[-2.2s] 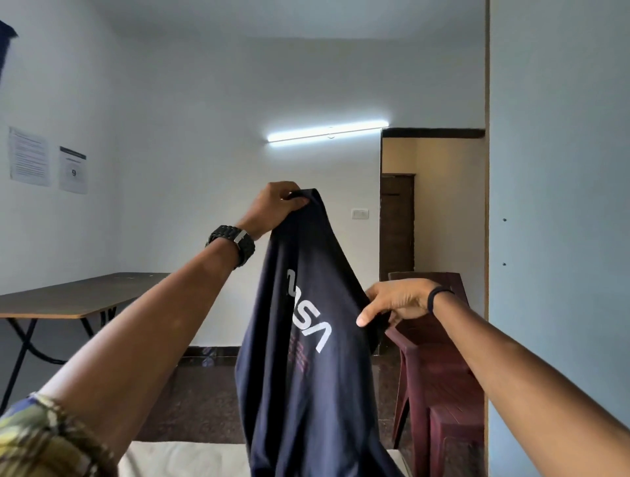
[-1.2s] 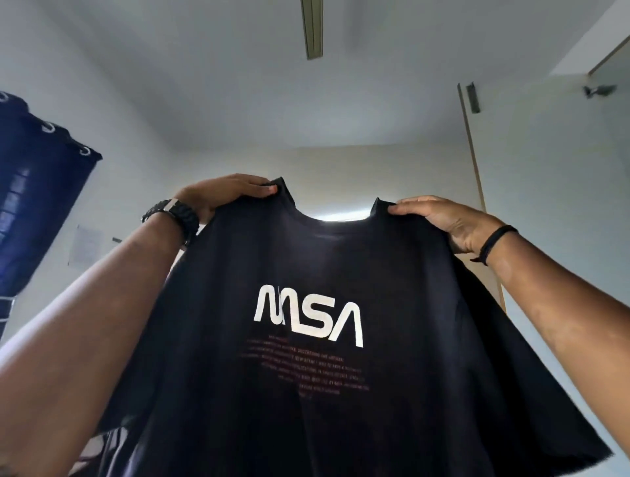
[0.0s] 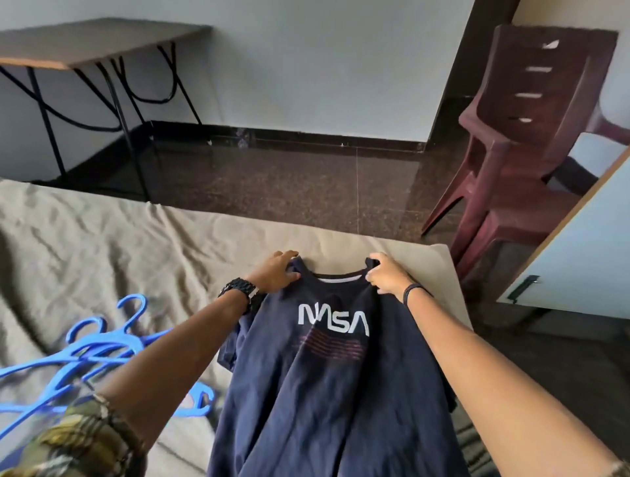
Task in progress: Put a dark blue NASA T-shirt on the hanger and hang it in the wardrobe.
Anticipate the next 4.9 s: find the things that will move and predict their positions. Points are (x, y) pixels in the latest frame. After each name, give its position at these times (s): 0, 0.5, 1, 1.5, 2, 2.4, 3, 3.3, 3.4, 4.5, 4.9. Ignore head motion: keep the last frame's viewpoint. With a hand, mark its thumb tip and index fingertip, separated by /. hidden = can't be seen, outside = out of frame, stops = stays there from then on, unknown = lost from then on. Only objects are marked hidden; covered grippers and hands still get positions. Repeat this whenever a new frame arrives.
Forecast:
blue plastic hanger: (103, 356) (103, 356) (102, 367) (106, 333) (146, 302) (158, 299) (154, 311) (166, 309) (172, 306) (213, 280) (318, 248)
blue plastic hanger: (64, 382) (64, 382) (70, 391) (85, 358) (94, 353) (75, 371) (74, 389) (62, 397) (55, 397) (70, 391) (78, 378)
left hand: (296, 276)/(294, 255) (149, 361)/(151, 349) (113, 406)/(89, 412) (109, 362)/(119, 362) (75, 398)/(86, 393) (33, 418)/(48, 412) (36, 421)/(45, 419) (27, 427)/(13, 428) (19, 426)/(5, 430) (159, 342)/(139, 334) (290, 288)/(291, 279)
right hand: (368, 279)/(367, 259) (205, 327)/(196, 326) (176, 365)/(170, 356) (194, 329)/(177, 316) (233, 307)/(218, 290) (250, 302)/(234, 285) (245, 312)/(229, 298) (257, 312)/(241, 297) (264, 316)/(249, 300) (265, 308)/(256, 292) (367, 271)/(359, 263)

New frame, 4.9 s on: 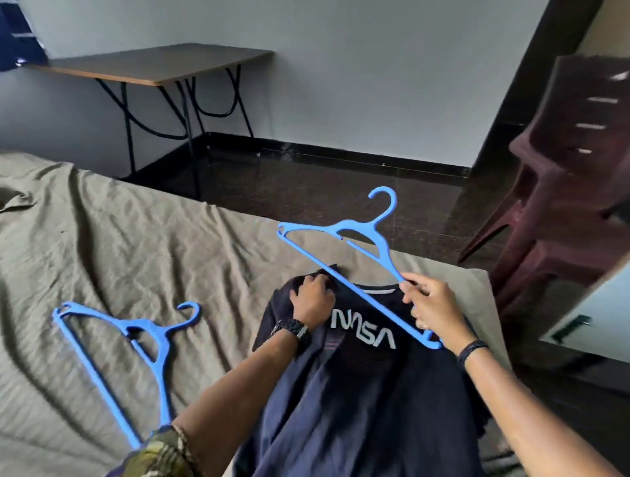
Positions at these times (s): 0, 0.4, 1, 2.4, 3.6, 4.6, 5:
dark blue NASA T-shirt: (364, 388) (368, 384) (371, 384) (366, 389) (369, 372) (361, 369) (359, 365)
blue plastic hanger: (359, 254) (420, 267) (439, 276) (449, 280) (379, 264) (348, 247) (346, 249)
left hand: (326, 292)/(327, 284) (334, 278)/(331, 266) (330, 263)/(330, 263) (321, 276)/(324, 277) (340, 258)/(358, 256) (318, 234)/(327, 229) (316, 235)/(326, 226)
right hand: (404, 283)/(396, 274) (472, 289)/(463, 278) (500, 298)/(490, 289) (513, 298)/(503, 289) (436, 270)/(428, 267) (377, 285)/(376, 294) (419, 292)/(421, 291)

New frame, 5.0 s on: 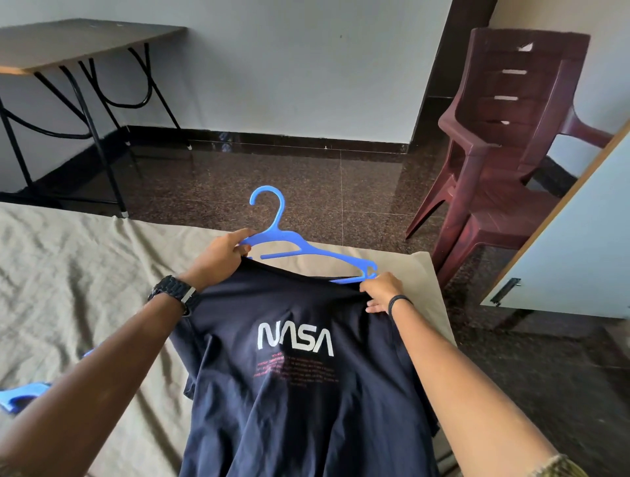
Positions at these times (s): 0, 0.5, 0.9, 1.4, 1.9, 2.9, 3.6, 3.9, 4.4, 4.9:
dark blue NASA T-shirt: (305, 388) (306, 384) (306, 375) (312, 335) (375, 271) outside outside hidden hidden hidden
blue plastic hanger: (281, 256) (296, 256) (309, 237) (330, 166) (405, 21) hidden hidden hidden hidden hidden
left hand: (244, 245)/(255, 233) (261, 245)/(272, 241) (276, 224)/(281, 219) (284, 146)/(302, 137) (282, 40)/(269, 55) unknown
right hand: (364, 290)/(366, 287) (387, 269)/(381, 275) (373, 227)/(373, 230) (404, 195)/(403, 200) (560, 24)/(556, 62) unknown

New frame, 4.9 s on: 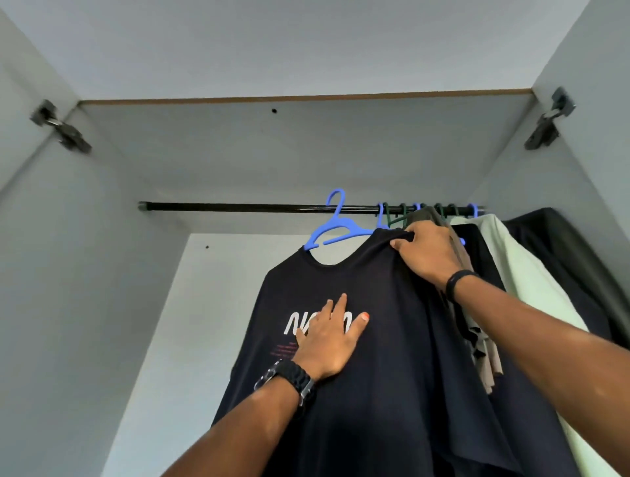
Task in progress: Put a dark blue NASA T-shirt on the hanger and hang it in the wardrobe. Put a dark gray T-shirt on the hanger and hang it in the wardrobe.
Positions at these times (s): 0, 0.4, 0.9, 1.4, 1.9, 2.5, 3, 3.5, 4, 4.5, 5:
dark blue NASA T-shirt: (349, 379) (340, 334) (355, 341) (368, 350) (372, 401) hidden hidden hidden hidden hidden hidden
blue plastic hanger: (338, 236) (340, 229) (340, 249) (358, 242) (358, 242) hidden hidden hidden hidden hidden hidden
left hand: (366, 311)/(345, 290) (364, 302)/(351, 283) (360, 301)/(353, 289) (389, 301)/(390, 302) outside/(328, 454) unknown
right hand: (396, 235)/(404, 245) (380, 227)/(387, 229) (377, 239)/(385, 232) (385, 290)/(398, 275) outside/(368, 447) unknown

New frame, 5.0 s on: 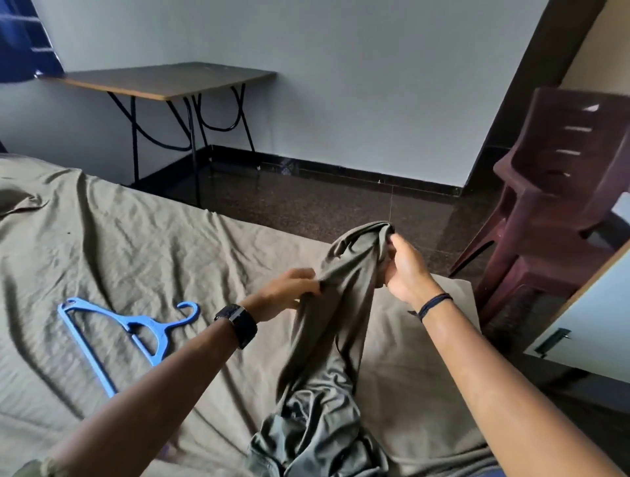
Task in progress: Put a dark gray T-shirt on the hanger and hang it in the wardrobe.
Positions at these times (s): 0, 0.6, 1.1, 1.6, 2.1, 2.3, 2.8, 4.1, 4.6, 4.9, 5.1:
dark gray FINISH STRONG T-shirt: (325, 359) (352, 256) (389, 243) (420, 219) (394, 194) (391, 238) (385, 265) (437, 243) (394, 177) (477, 102) hidden
left hand: (323, 291)/(318, 292) (348, 159)/(359, 127) (404, 81)/(412, 87) (425, 30)/outside (372, 48)/(372, 2) (362, 98)/(355, 50) (389, 177)/(383, 162) (473, 91)/(472, 83) outside outside outside
right hand: (385, 235)/(374, 237) (478, 104)/(466, 111) (486, 116)/(480, 94) (404, 169)/(434, 150) (438, 161)/(448, 166) (451, 141)/(457, 155) (456, 137)/(452, 122) (463, 61)/(455, 73) (482, 147)/(471, 142) outside unknown

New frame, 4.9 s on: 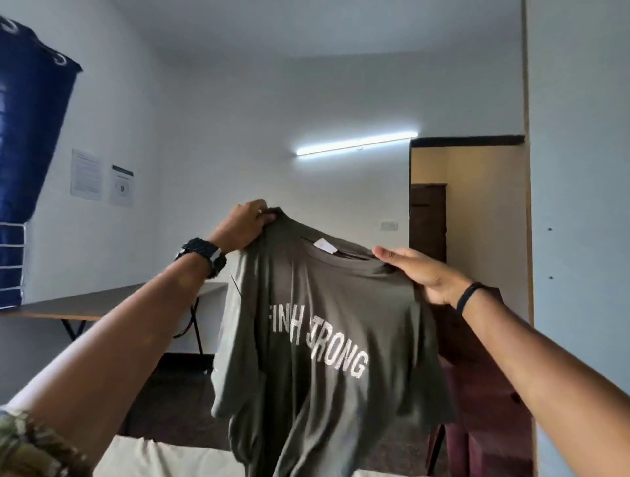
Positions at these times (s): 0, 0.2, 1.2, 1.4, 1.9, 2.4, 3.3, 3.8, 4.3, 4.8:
dark gray FINISH STRONG T-shirt: (320, 359) (324, 334) outside outside outside outside outside outside outside outside
blue plastic hanger: outside outside outside outside outside outside (234, 470) (344, 461) (349, 465) (315, 466)
left hand: (271, 215)/(265, 220) (256, 172)/(256, 181) (252, 476)/outside outside/(273, 472) outside outside outside outside outside outside
right hand: (370, 254)/(364, 270) (387, 229)/(372, 227) (357, 475)/(362, 472) outside outside outside outside (372, 469)/outside (375, 470)/outside (334, 471)/outside

